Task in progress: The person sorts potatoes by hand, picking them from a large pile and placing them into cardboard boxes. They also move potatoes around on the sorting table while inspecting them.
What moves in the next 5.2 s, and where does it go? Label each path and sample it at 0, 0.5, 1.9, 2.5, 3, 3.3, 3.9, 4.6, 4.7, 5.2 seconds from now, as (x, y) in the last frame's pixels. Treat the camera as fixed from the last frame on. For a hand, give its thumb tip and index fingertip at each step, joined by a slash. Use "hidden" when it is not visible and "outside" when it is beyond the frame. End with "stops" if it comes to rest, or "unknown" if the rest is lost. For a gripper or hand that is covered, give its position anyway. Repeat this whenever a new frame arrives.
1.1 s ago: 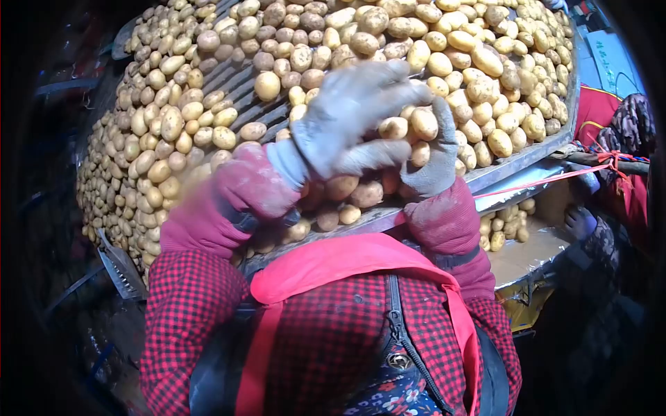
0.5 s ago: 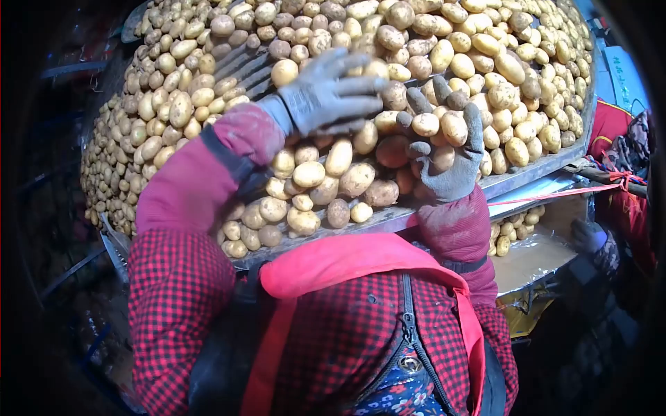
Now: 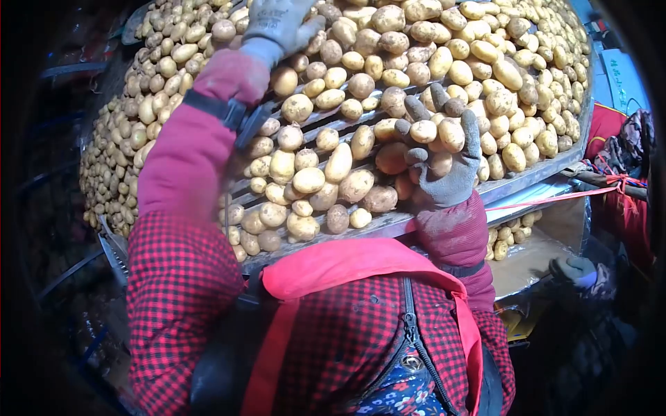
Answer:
handful of yellow potatoes: (439, 140) (441, 140) (437, 143) (440, 141) (438, 140) (441, 141) (460, 172) (436, 208) (434, 210) (453, 209)
left hand: (322, 25)/(321, 2) (372, 106)/(376, 93) (332, 167)/(353, 140) (314, 103)/(320, 80) (318, 97)/(321, 73) (327, 95)/(327, 72) (326, 92)/(322, 73) (436, 199)/(443, 161) (431, 195)/(440, 168) (382, 193)/(398, 155)
right hand: (426, 156)/(465, 103) (443, 151)/(455, 103) (437, 138)/(451, 99) (461, 124)/(450, 93) (428, 139)/(454, 94) (430, 147)/(457, 100) (440, 174)/(479, 128) (472, 178)/(434, 151) (469, 176)/(428, 151) (479, 187)/(452, 153)

